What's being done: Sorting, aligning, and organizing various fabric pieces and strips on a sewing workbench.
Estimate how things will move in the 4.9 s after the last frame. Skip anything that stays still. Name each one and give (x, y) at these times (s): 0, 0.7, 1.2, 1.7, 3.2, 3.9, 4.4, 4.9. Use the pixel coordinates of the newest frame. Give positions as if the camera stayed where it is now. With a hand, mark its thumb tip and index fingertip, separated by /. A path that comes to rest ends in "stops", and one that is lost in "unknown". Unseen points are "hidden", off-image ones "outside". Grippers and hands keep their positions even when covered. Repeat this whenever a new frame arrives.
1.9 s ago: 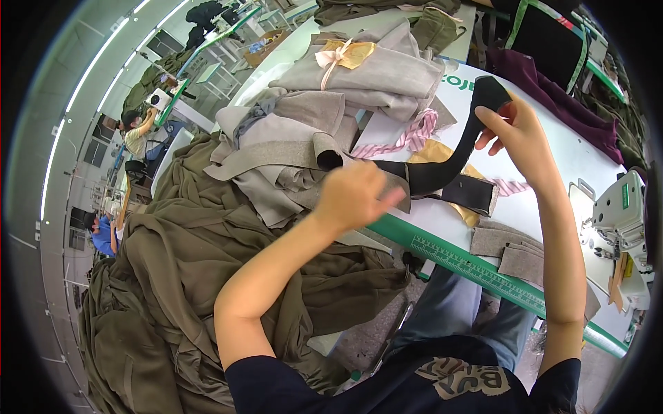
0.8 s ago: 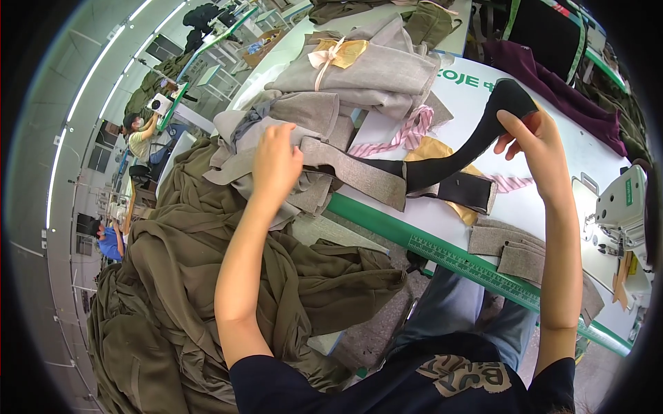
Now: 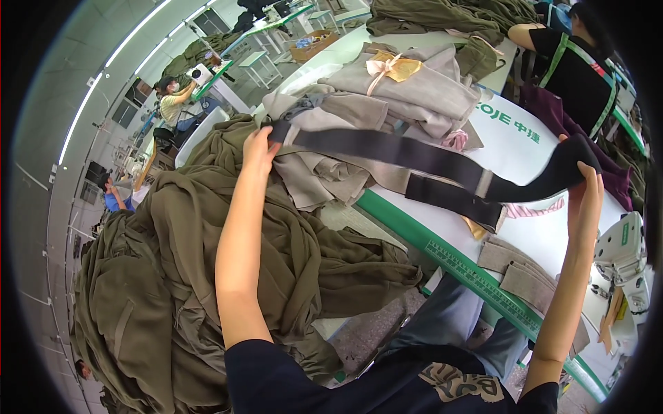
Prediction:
long gray fabric strip with black backing: (414, 154) (402, 178) (414, 161) (427, 168) (414, 168) (422, 173) stops
long gray fabric strip with black backing: (388, 176) (412, 161) (426, 152) (425, 155) (419, 154) (426, 157) stops
left hand: (264, 124)/(262, 125) (252, 137)/(254, 140) (256, 119)/(256, 119) (293, 121)/(294, 119) (275, 129)/(281, 123) (290, 127)/(285, 119) (280, 126)/(279, 120) (277, 129)/(274, 123)
right hand: (583, 155)/(575, 144) (501, 210)/(512, 217) (539, 186)/(543, 190) (555, 196)/(560, 201) (509, 212)/(517, 207) (517, 215)/(524, 211) stops

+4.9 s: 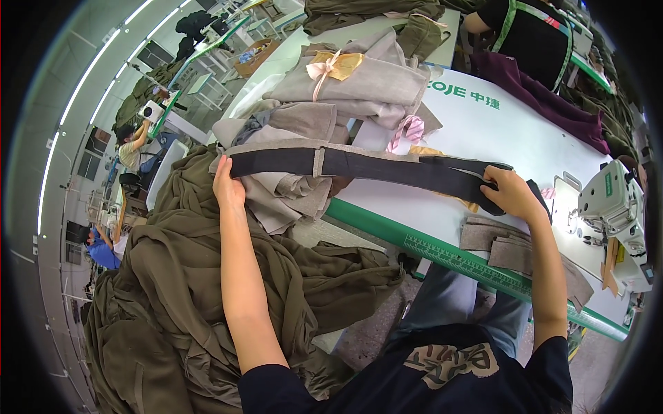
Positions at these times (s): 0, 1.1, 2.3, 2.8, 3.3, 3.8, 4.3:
long gray fabric strip with black backing: (381, 170) (382, 171) (397, 175) (394, 174) (406, 161) (409, 166) (419, 167)
long gray fabric strip with black backing: (385, 155) (388, 155) (395, 156) (397, 155) (419, 143) (424, 145) (482, 156)
left hand: (229, 159)/(225, 153) (232, 158)/(226, 150) (302, 160)/(294, 145) (302, 163)/(295, 149) (298, 163)/(291, 155) (296, 163)/(289, 156) (309, 156)/(303, 149)
right hand: (486, 189)/(493, 183) (484, 189)/(488, 181) (471, 174)/(473, 158) (476, 173)/(477, 164) (543, 115)/(530, 114) (530, 133)/(537, 140) (504, 186)/(510, 178)

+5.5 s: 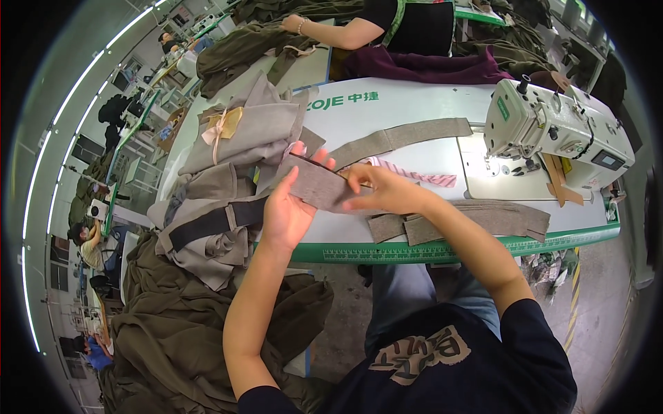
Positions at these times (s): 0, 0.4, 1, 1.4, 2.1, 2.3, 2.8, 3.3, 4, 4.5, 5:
long gray fabric strip with black backing: (267, 205) (267, 178) (283, 169) (298, 159) (287, 166) (280, 171) (273, 184) (276, 175) (266, 187) (277, 176) (274, 183)
long gray fabric strip with black backing: (347, 153) (347, 153) (347, 153) (347, 153) (347, 153) (347, 153) (347, 153) (347, 153) (347, 153) (347, 153) (329, 172)
left hand: (292, 167)/(303, 145) (247, 172)/(252, 159) (260, 176)/(269, 178) (274, 165)/(288, 159) (314, 130)/(336, 122) (304, 134)/(328, 123) (302, 123)/(324, 111) (266, 131)/(280, 119) (271, 116)/(301, 130) (334, 148)/(333, 154) (331, 145)/(330, 152)
right hand: (347, 198)/(350, 188) (425, 142)/(414, 139) (444, 115)/(436, 111) (462, 113)/(455, 113) (305, 216)/(303, 205) (334, 196)/(331, 189) (340, 193)/(335, 174) (339, 190)/(338, 165) (332, 181)/(325, 157) (389, 140)/(390, 129) (440, 128)/(443, 124)

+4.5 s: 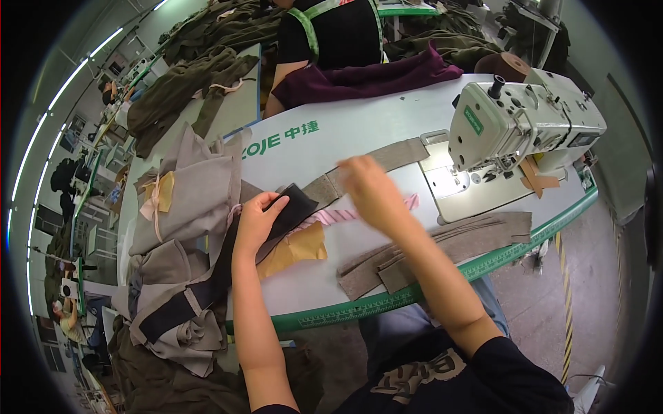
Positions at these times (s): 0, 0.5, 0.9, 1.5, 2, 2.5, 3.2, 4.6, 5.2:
long gray fabric strip with black backing: (230, 243) (229, 249) (230, 251) (228, 255) (229, 254) (233, 253) (229, 258) (236, 247) (239, 250)
long gray fabric strip with black backing: (271, 245) (285, 231) (282, 236) (271, 245) stops
pink and white striped fabric tie: (342, 215) (342, 215) (342, 215) (333, 205) (400, 132) (424, 99) (339, 70) stops
left hand: (285, 198)/(285, 203) (281, 193)/(282, 200) (282, 194)/(284, 200) (280, 193)/(284, 195) (281, 192)/(285, 191) (285, 191)/(290, 189) (295, 190)/(295, 181) (287, 190)/(284, 178) (264, 172)/(254, 162)
right hand: (345, 178)/(344, 164) (400, 147)/(402, 142) (365, 234)/(358, 216) (376, 192)/(370, 184) (401, 165)/(399, 155) (398, 57)/(403, 55) (306, 178)/(299, 163) (404, 122)/(412, 125) (386, 112)/(388, 99)

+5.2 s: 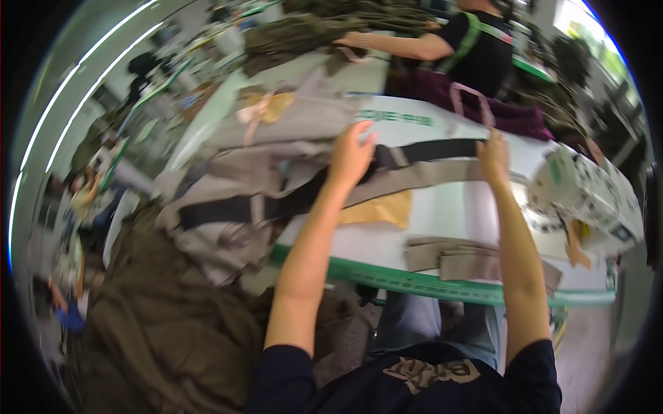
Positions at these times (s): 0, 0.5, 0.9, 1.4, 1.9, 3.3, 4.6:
long gray fabric strip with black backing: (311, 191) (319, 183) (319, 184) (307, 152) (319, 167) (308, 172) (343, 184)
left hand: (373, 135)/(367, 123) (199, 199)/(190, 201) (187, 210)/(178, 214) (152, 198)/(155, 196) (170, 200)/(170, 205) (215, 143)/(214, 140) (142, 164)/(153, 152)
right hand: (481, 139)/(486, 129) (436, 154)/(439, 149) (377, 156)/(377, 143) (400, 136)/(397, 130) (399, 148)/(399, 145) (339, 191)/(337, 162) (465, 171)/(463, 172)

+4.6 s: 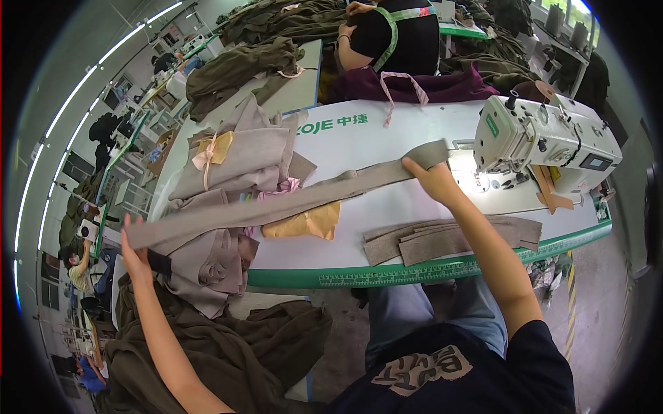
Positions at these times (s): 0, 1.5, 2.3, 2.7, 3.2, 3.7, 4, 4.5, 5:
long gray fabric strip with black backing: (290, 203) (290, 197) (307, 197) (291, 204) (292, 208) (292, 207) (294, 208) (291, 208) (289, 211)
long gray fabric strip with black backing: (350, 176) (350, 176) (350, 176) (350, 176) (346, 165) (348, 164) (351, 162) (347, 164) (339, 170)
left hand: (120, 229)/(127, 215) (147, 249)/(152, 245) (163, 243)/(158, 269) (346, 185)/(344, 169) (339, 181)/(327, 180) (339, 180)/(326, 182) (337, 180)/(325, 183) (338, 180)/(324, 182) (337, 189)/(327, 184)
right hand: (406, 156)/(407, 157) (417, 127)/(418, 132) (424, 139)/(427, 139) (427, 144)/(433, 140) (430, 146)/(435, 144) stops

